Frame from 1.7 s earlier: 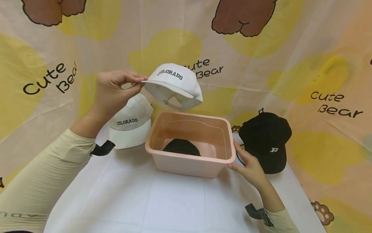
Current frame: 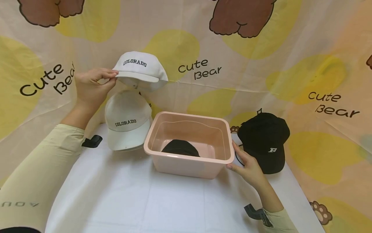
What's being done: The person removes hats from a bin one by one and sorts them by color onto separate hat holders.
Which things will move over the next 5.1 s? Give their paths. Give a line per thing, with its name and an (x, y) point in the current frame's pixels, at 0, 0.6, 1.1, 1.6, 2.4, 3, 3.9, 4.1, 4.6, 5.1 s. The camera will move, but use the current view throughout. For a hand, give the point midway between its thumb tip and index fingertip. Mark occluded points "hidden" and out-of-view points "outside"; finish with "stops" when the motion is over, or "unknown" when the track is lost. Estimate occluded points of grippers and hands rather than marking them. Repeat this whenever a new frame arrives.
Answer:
white COLORADO cap: (138, 69) (137, 73) (132, 80) (128, 87) (125, 104) (125, 107) (126, 114) stops
left hand: (112, 74) (110, 83) (107, 93) (103, 102) (102, 126) (104, 132) (107, 143) stops

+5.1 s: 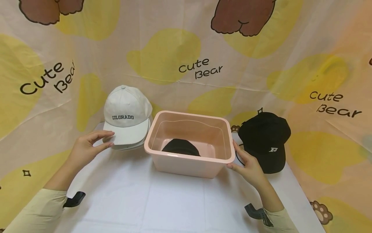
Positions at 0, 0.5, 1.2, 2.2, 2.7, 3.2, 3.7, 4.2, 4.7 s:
left hand: (110, 140) (117, 138) (135, 146) (145, 149) stops
right hand: (228, 154) (228, 153) (228, 154) (226, 141) (207, 130) (190, 134) (180, 144) (180, 149) (179, 152)

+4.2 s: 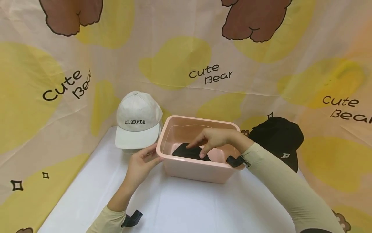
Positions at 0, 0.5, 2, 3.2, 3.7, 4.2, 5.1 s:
plain black cap: (190, 153) (190, 153) (192, 148) (198, 141) (200, 134) (205, 126) (229, 106)
right hand: (191, 153) (190, 156) (191, 138) (200, 129) (209, 123) (220, 117) (253, 103)

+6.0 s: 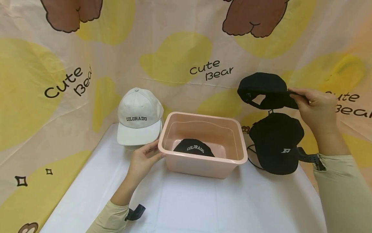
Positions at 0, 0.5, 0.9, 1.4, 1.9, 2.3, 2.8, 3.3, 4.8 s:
plain black cap: (266, 91) (275, 96) (279, 102) (282, 109) (280, 111) (282, 118) (283, 122) (281, 129) (275, 129)
right hand: (289, 91) (296, 101) (303, 113) (304, 122) (303, 126) (308, 139) (302, 151) (294, 161) (282, 149)

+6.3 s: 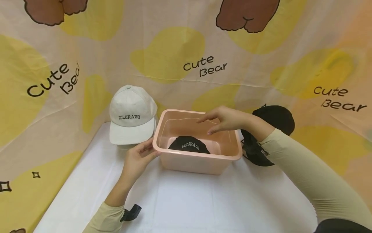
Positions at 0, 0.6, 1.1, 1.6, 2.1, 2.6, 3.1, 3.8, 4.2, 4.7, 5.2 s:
black COLORADO cap: (188, 146) (188, 146) (188, 146) (188, 146) (188, 146) (186, 146) (187, 144) (188, 143) (192, 142) (196, 133) (202, 121)
right hand: (200, 129) (191, 138) (188, 146) (187, 153) (188, 155) (188, 157) (189, 147) (188, 138) (192, 130) (203, 119) (216, 109)

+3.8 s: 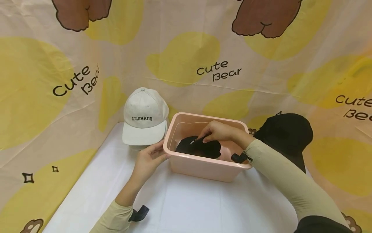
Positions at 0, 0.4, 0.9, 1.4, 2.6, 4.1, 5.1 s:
black COLORADO cap: (199, 147) (203, 146) (207, 137) (214, 126) (254, 97) (294, 102) (291, 125)
right hand: (199, 142) (203, 134) (215, 123) (229, 114) (290, 90) (330, 109) (323, 144)

